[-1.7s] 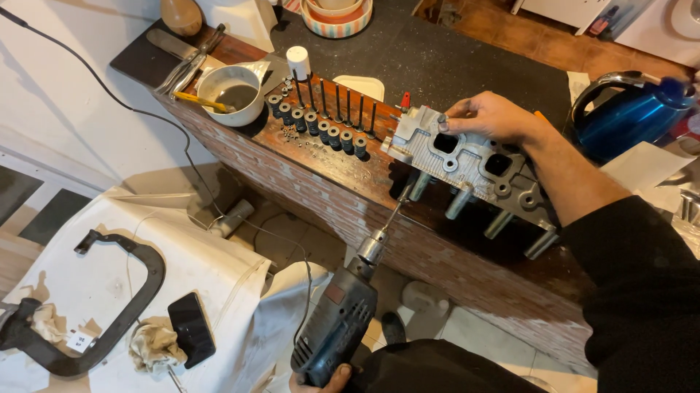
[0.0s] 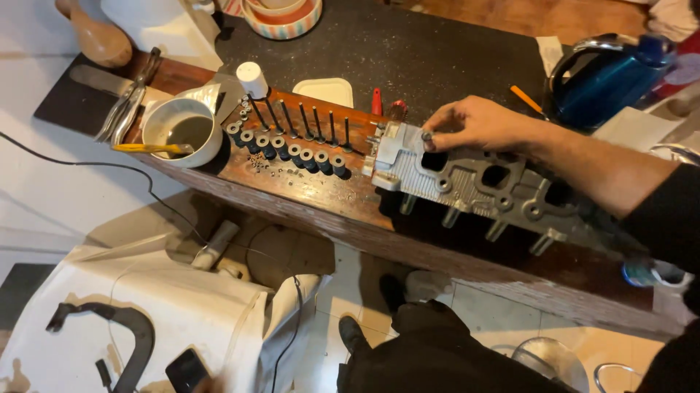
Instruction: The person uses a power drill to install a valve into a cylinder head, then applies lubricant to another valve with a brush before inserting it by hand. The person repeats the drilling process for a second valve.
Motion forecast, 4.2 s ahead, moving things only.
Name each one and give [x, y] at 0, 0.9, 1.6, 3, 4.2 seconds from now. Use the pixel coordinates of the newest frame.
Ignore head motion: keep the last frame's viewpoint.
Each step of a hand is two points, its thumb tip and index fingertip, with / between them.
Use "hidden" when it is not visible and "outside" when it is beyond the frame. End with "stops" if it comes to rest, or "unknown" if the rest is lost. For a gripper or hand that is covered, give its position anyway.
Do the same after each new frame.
yellow-handled brush: [153, 147] [153, 147] [153, 147] [177, 168] [128, 148]
dark metal engine valve: [428, 138] hidden hidden [237, 81] [195, 126]
left hand: [255, 353]/[253, 350] [384, 244]/[379, 237] [365, 261]/[360, 262] [164, 165]/[152, 165] [127, 148]/[131, 149]
right hand: [435, 150]/[432, 144] [439, 152]/[408, 137] [432, 147]/[392, 141] [234, 96]/[230, 85] [196, 135]/[199, 131]

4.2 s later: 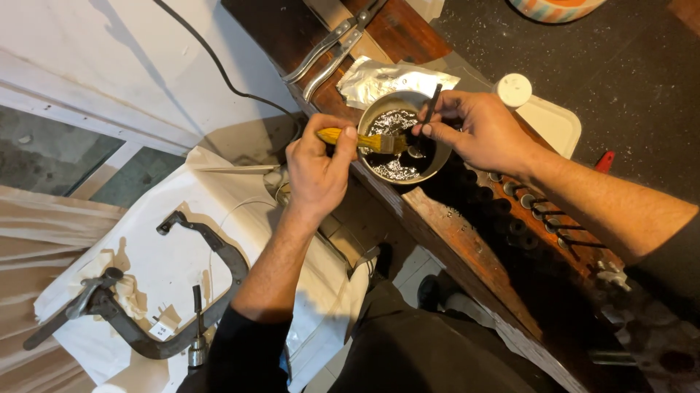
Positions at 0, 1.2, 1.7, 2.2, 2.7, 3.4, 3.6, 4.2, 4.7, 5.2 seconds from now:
yellow-handled brush: [363, 140] [375, 125] [360, 125] [356, 130] [369, 140] [374, 148] [368, 144] [353, 154] [379, 155] [379, 155]
dark metal engine valve: [427, 118] [427, 128] [428, 134] [428, 128] [430, 123] [427, 124] [441, 123] [417, 131] [440, 102] [480, 126]
left hand: [355, 132]/[356, 131] [376, 123]/[375, 120] [352, 111]/[355, 112] [347, 115]/[346, 115] [358, 129]/[356, 129] [359, 136]/[362, 135] [354, 138]/[355, 136] [339, 155]/[310, 116] [321, 194]/[316, 179] [321, 216]/[390, 234]
right hand: [423, 132]/[425, 124] [425, 140]/[419, 132] [428, 140]/[424, 136] [433, 140]/[425, 129] [429, 134]/[430, 123] [424, 139]/[432, 129] [433, 139]/[438, 128] [433, 159]/[415, 143] [440, 119]/[436, 104] [475, 145]/[473, 130]

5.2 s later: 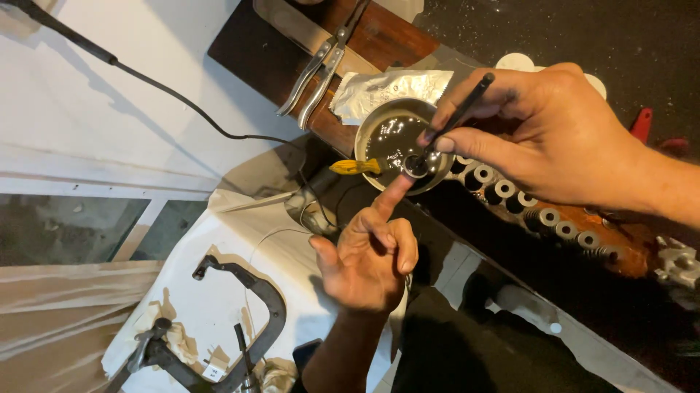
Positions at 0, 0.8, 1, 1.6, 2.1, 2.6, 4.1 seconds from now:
dark metal engine valve: [448, 123] [449, 131] [448, 132] [446, 135] [443, 137] [446, 136] [459, 134]
left hand: [315, 242]/[386, 246] [301, 244]/[387, 254] [301, 246]/[388, 254] [299, 249]/[387, 256] [298, 253]/[388, 258] [299, 252]/[390, 256] [275, 288]/[359, 264]
right hand: [448, 143]/[442, 128] [443, 157]/[442, 140] [441, 159]/[443, 139] [437, 163]/[439, 136] [430, 163]/[443, 141] [428, 158]/[447, 143] [476, 137]/[468, 130]

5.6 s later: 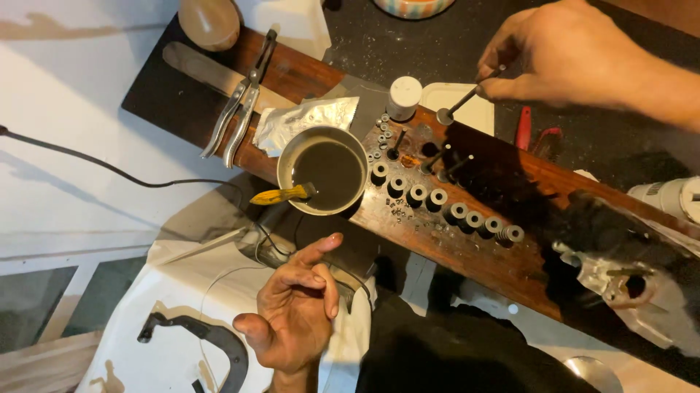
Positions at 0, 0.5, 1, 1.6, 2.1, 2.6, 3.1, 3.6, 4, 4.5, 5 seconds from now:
dark metal engine valve: [470, 95] [496, 150] [479, 177] [576, 226] outside outside outside outside outside outside outside
left hand: [236, 323]/[324, 284] [320, 267]/[407, 274] [321, 268]/[412, 285] [341, 250]/[326, 227] [531, 325]/[540, 310] outside outside outside outside outside outside
right hand: [492, 89]/[500, 74] [524, 145]/[513, 137] [496, 173]/[490, 170] [582, 241]/[578, 221] outside outside outside outside outside outside outside

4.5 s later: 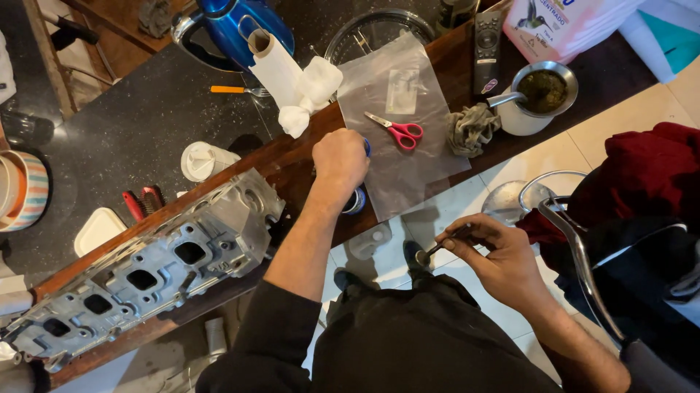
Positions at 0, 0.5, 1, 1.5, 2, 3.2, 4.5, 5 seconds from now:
dark metal engine valve: [443, 242] [442, 247] [448, 239] [404, 227] [354, 234] [356, 232] [366, 227] [424, 212]
left hand: [355, 156]/[357, 158] [355, 151]/[357, 155] [381, 197]/[377, 170] [337, 344]/[341, 264] [309, 354]/[297, 268] [319, 327]/[297, 276] [326, 301]/[330, 271] [327, 264]/[322, 238]
right hand: [443, 243]/[447, 233] [444, 246]/[448, 237] [450, 241]/[456, 228] [418, 224]/[428, 206] [364, 230]/[371, 206] [361, 227]/[375, 204] [368, 218]/[388, 215] [427, 201]/[449, 214]

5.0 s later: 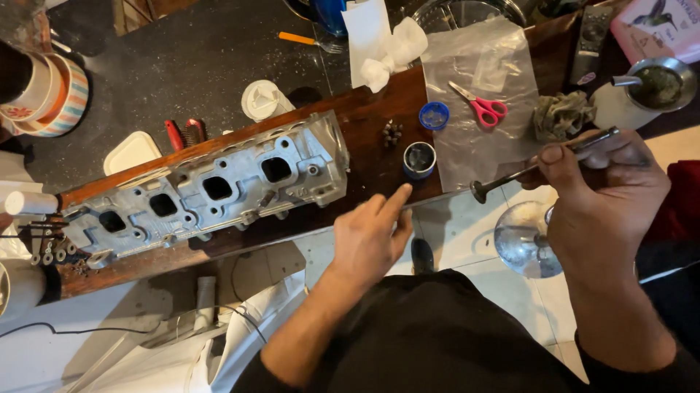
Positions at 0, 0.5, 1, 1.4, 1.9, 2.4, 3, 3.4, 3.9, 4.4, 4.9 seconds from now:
dark metal engine valve: [540, 164] [548, 182] [545, 180] [528, 176] [523, 180] [514, 178] [528, 176] [527, 181] [530, 184] [528, 178] [521, 181]
left hand: [403, 213]/[406, 184] [409, 191]/[409, 165] [412, 210]/[414, 185] [446, 283]/[457, 213] [448, 286]/[460, 216] [441, 241]/[460, 209] [405, 225]/[414, 196] [406, 194]/[412, 160] [411, 192]/[410, 167] [442, 251]/[445, 205] [449, 278]/[459, 212]
right hand: [548, 152]/[574, 168] [556, 175]/[581, 181] [552, 171]/[575, 177] [534, 169]/[561, 169] [523, 170]/[548, 167] [515, 164]/[545, 168] [533, 163]/[566, 173] [530, 173]/[558, 173] [532, 175]/[559, 175] [528, 170]/[548, 159] [520, 173]/[527, 176]

